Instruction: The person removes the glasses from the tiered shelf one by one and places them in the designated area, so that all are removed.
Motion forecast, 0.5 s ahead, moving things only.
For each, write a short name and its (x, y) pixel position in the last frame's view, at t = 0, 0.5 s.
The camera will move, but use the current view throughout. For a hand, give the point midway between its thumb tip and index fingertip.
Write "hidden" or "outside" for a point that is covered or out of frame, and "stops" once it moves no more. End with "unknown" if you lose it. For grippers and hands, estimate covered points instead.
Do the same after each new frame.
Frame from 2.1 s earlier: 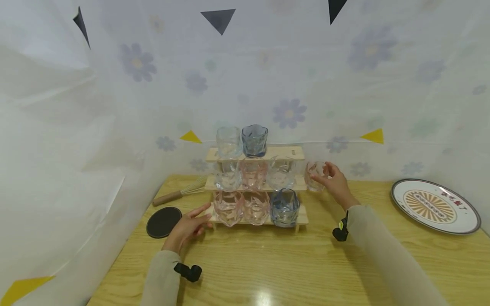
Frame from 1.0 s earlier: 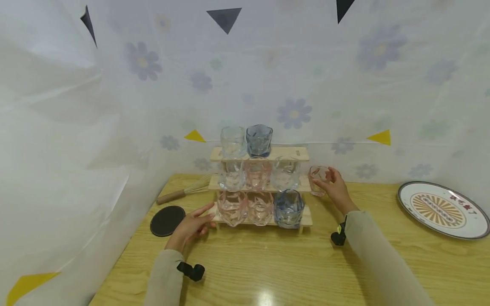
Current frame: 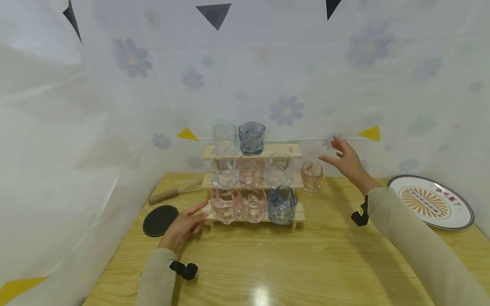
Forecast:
right hand: (329, 145) (301, 127)

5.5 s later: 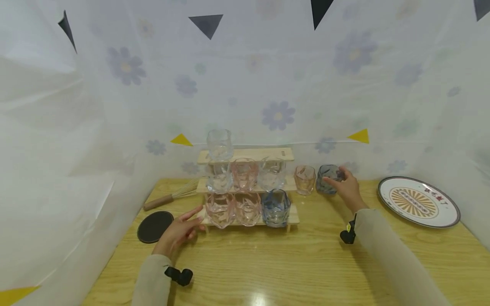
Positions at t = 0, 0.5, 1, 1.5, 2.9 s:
right hand: (335, 171) (332, 172) (332, 172) (332, 173) (309, 144)

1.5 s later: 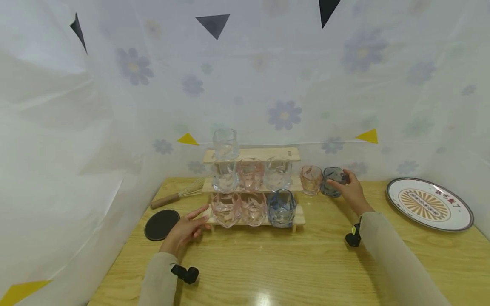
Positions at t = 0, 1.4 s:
right hand: (339, 174) (315, 144)

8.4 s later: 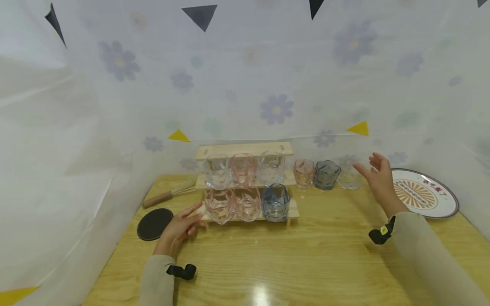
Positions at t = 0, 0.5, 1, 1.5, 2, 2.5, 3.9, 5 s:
clear glass: (271, 168) (271, 168) (271, 168) (271, 168) (271, 168) (275, 165) (311, 195) (305, 193)
right hand: (367, 157) (333, 162) (293, 162) (276, 161) (275, 159) (279, 157) (317, 185) (312, 183)

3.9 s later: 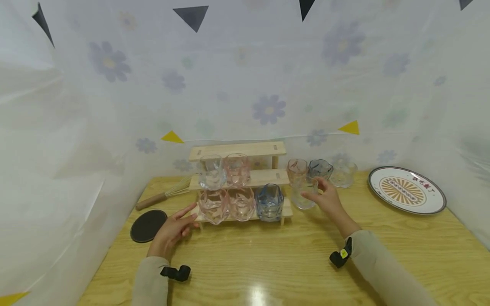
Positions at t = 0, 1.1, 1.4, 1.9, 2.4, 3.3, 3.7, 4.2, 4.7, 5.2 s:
clear glass: (304, 194) (298, 191) stops
pink glass: (237, 170) (237, 170) (237, 170) (237, 170) (237, 170) (237, 170) (239, 169) (239, 169) (241, 167) (262, 158)
right hand: (310, 184) (305, 182) (306, 182) (313, 170) (279, 160) (241, 161) (239, 161) (240, 161) (243, 157) (264, 149)

